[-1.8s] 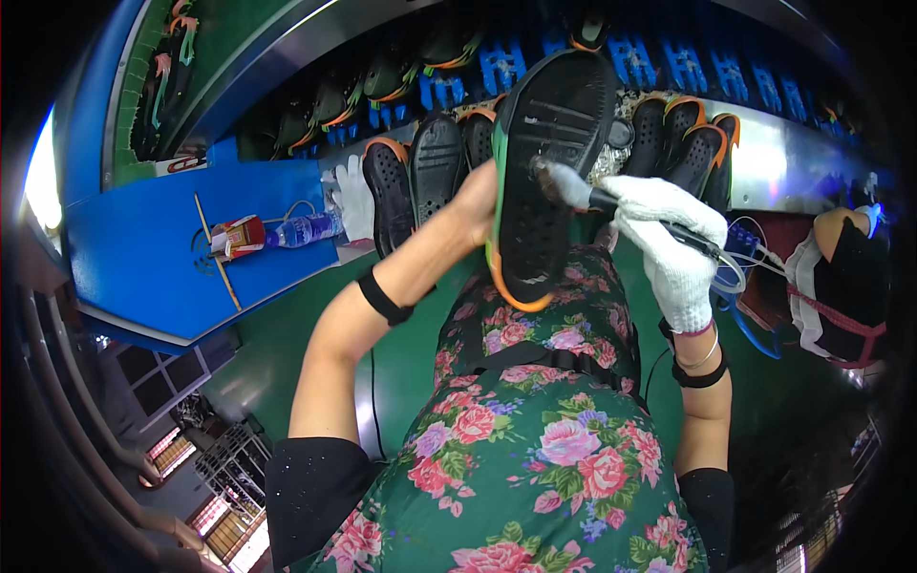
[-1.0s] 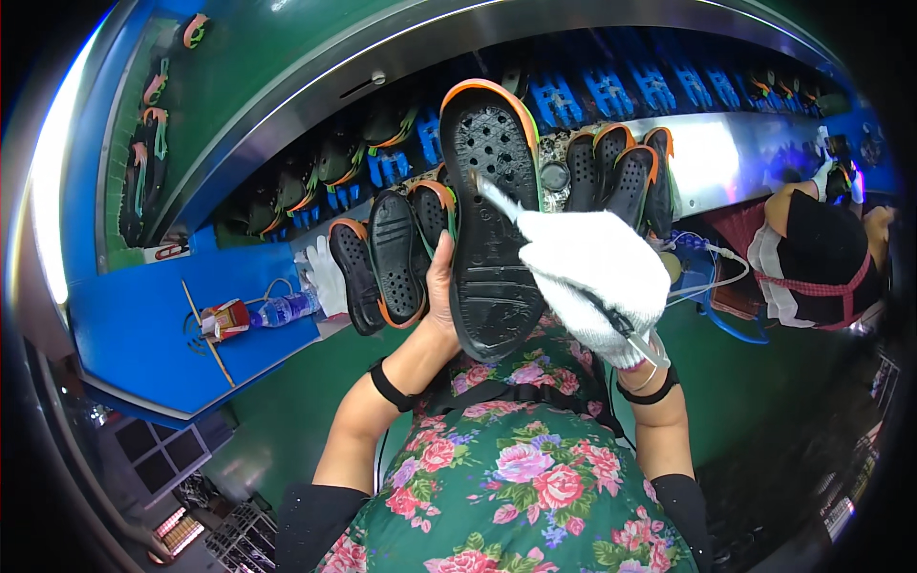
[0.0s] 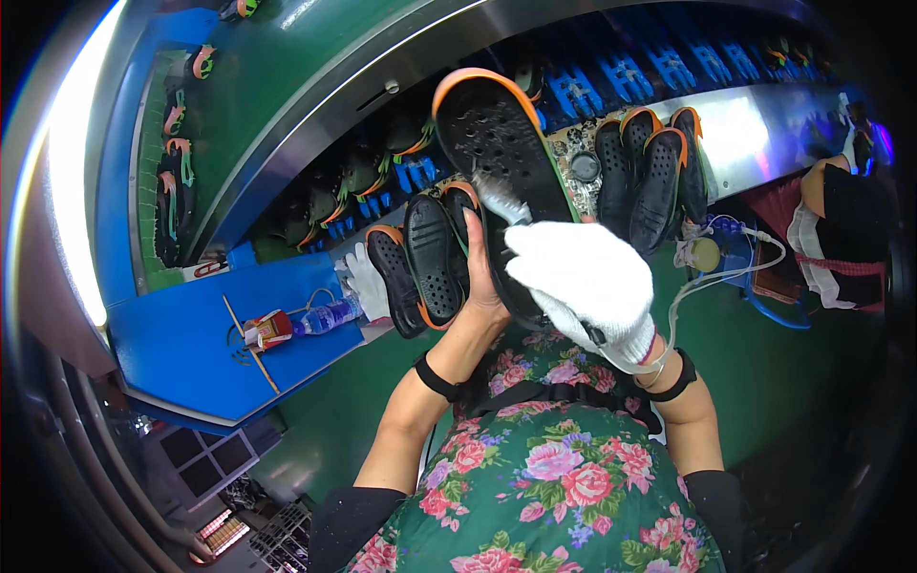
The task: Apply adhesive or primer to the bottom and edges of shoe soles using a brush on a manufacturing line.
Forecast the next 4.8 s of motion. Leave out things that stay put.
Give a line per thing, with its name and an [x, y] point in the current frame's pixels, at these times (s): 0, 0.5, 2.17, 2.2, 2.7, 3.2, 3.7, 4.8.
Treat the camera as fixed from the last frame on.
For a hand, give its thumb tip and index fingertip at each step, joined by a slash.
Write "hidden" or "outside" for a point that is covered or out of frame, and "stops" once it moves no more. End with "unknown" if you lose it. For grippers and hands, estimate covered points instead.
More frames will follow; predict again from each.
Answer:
glue brush with feed tube: [527, 229] [550, 241] [537, 302] [536, 310] [535, 235] [565, 241] [597, 251] [602, 231]
black sole with orange heel: [509, 186] [472, 169] [533, 180] [525, 175] [494, 221] [192, 208] hidden hidden
black sole with orange heel: hidden hidden hidden hidden outside outside outside [445, 271]
left hand: [459, 208]/[547, 183] [421, 191]/[518, 142] [460, 179]/[519, 176] [456, 175]/[517, 172] [441, 233]/[507, 215] [196, 233]/[217, 167] outside [382, 179]/[402, 181]
right hand: [543, 278]/[524, 264] [557, 271]/[546, 247] [541, 338]/[533, 329] [542, 325]/[536, 315] [548, 253]/[538, 242] [576, 244]/[567, 225] [603, 251]/[591, 241] [612, 248]/[602, 229]

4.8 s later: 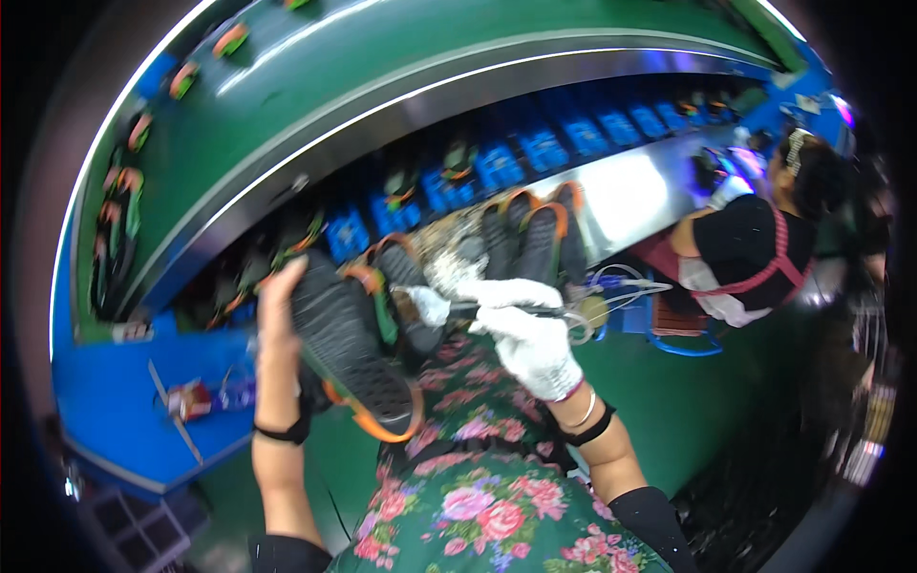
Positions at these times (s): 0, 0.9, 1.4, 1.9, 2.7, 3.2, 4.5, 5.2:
glue brush with feed tube: [480, 308] [410, 294] [404, 297] [395, 345] [414, 340] [410, 360] [436, 373] [439, 359]
black sole with orange heel: [351, 348] [383, 329] [403, 330] [394, 314] [374, 306] [372, 287] [350, 278] [368, 274]
left hand: [296, 263]/[312, 265] [331, 317]/[404, 281] [351, 325]/[418, 295] [349, 322]/[417, 296] [318, 306]/[409, 287] [309, 295]/[406, 286] [284, 280]/[385, 268] [280, 274]/[387, 235]
right hand: [490, 321]/[480, 306] [412, 315]/[393, 300] [417, 342]/[391, 324] [416, 373]/[391, 356] [428, 373]/[405, 355] [418, 398]/[397, 388] [434, 384]/[429, 378] [446, 374]/[443, 365]

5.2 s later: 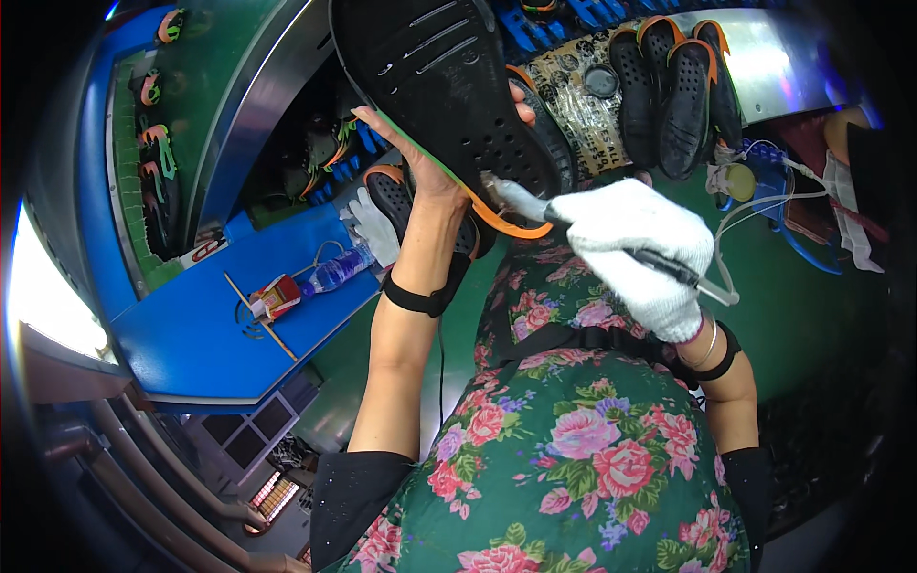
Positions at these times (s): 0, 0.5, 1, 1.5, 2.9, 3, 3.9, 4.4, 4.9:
glue brush with feed tube: [573, 225] [566, 229] [542, 263] [585, 186] [603, 119] [569, 107] [566, 164] [592, 240] [559, 252]
black sole with orange heel: [451, 97] [492, 111] [550, 134] [540, 142] [552, 135] [548, 126] [479, 75] [470, 77] [509, 90]
left hand: [335, 133]/[479, 56] [362, 94]/[527, 64] [460, 73]/[560, 99] [472, 111]/[532, 105] [499, 152]/[577, 130] [502, 148]/[581, 132] [426, 98]/[552, 46] [412, 97]/[550, 51] [411, 98]/[551, 62]
right hand: [583, 248]/[579, 235] [569, 269]/[561, 257] [564, 303]/[538, 303] [601, 202]/[596, 190] [617, 178]/[589, 137] [593, 192]/[553, 166] [578, 222]/[558, 205] [583, 257]/[575, 243] [578, 288]/[558, 278]

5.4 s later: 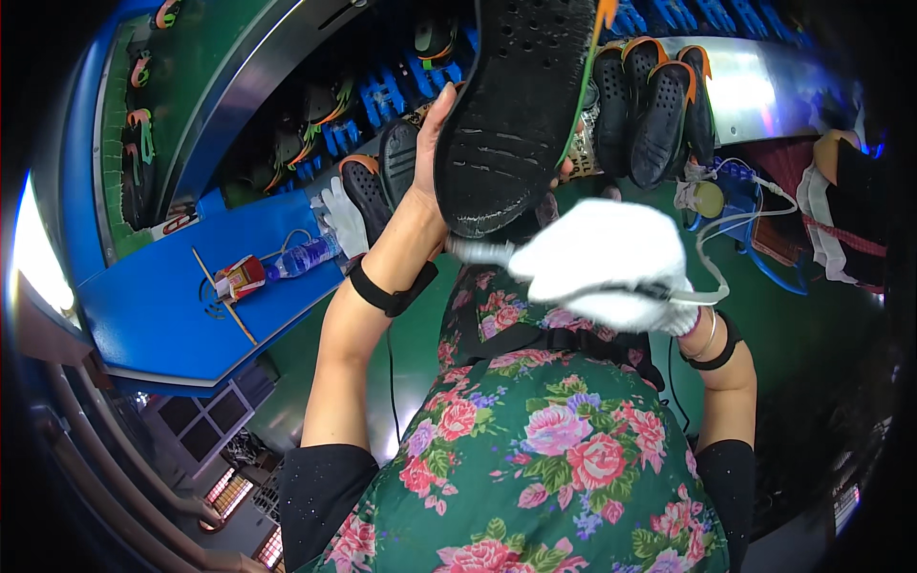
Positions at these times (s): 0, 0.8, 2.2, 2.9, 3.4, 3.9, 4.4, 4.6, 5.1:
glue brush with feed tube: [537, 265] [590, 154] [595, 229] [624, 88] [650, 173] [575, 198] [630, 179] [642, 189] [654, 173]
black sole with orange heel: [516, 100] [507, 114] [501, 103] [555, 144] [287, 142] [141, 182] hidden hidden hidden
left hand: [430, 79]/[542, 85] [438, 109]/[529, 88] [436, 113]/[556, 92] [491, 141]/[580, 147] [219, 222]/[310, 108] [163, 153]/[168, 141] unknown
right hand: [558, 300]/[538, 285] [600, 166]/[587, 151] [596, 244]/[595, 238] [628, 139]/[612, 116] [674, 194]/[677, 170] [580, 200]/[572, 175] [631, 187]/[629, 159] [640, 201]/[641, 178] [653, 188]/[653, 157]

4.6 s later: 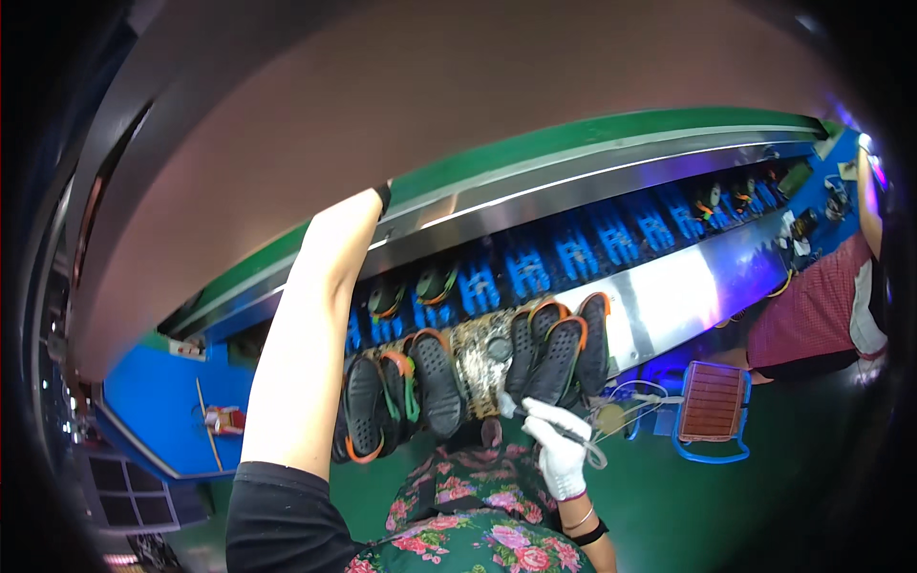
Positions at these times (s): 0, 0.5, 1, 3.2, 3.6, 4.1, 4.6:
glue brush with feed tube: [533, 417] [538, 406] [518, 387] [412, 408] [418, 415] [423, 446] [422, 441]
black sole with orange heel: hidden [438, 154] [372, 412] [416, 396] [414, 386] [394, 382] [391, 368]
left hand: [430, 144]/[420, 110] [376, 149]/[360, 132] [331, 346]/[327, 329] [382, 401]/[438, 384] [366, 384]/[435, 375] [340, 379]/[427, 381] [327, 373]/[414, 361]
right hand: [532, 425]/[533, 410] [537, 416]/[538, 396] [531, 397]/[526, 372] [419, 446]/[401, 430] [422, 451]/[405, 434] [428, 461]/[411, 446] [429, 470]/[411, 459]

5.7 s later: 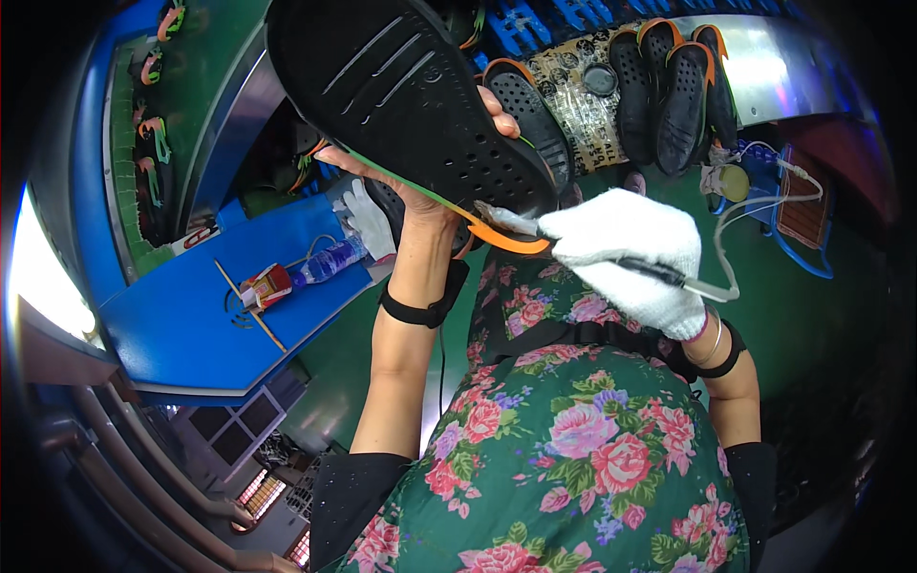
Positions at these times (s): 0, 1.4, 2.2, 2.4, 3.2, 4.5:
glue brush with feed tube: [573, 241] [559, 300] [566, 260] [605, 199] [667, 214] [633, 251]
black sole with orange heel: [415, 112] [518, 132] [553, 167] [543, 168] [570, 158] [569, 234]
left hand: [304, 183]/[464, 88] [403, 84]/[552, 94] [505, 86]/[572, 124] [478, 108]/[569, 132] [491, 168]/[574, 132] [500, 114]/[522, 107]
right hand: [574, 267]/[568, 257] [569, 317]/[550, 313] [569, 277]/[551, 270] [616, 212]/[600, 189] [654, 220]/[652, 200] [621, 250]/[615, 237]

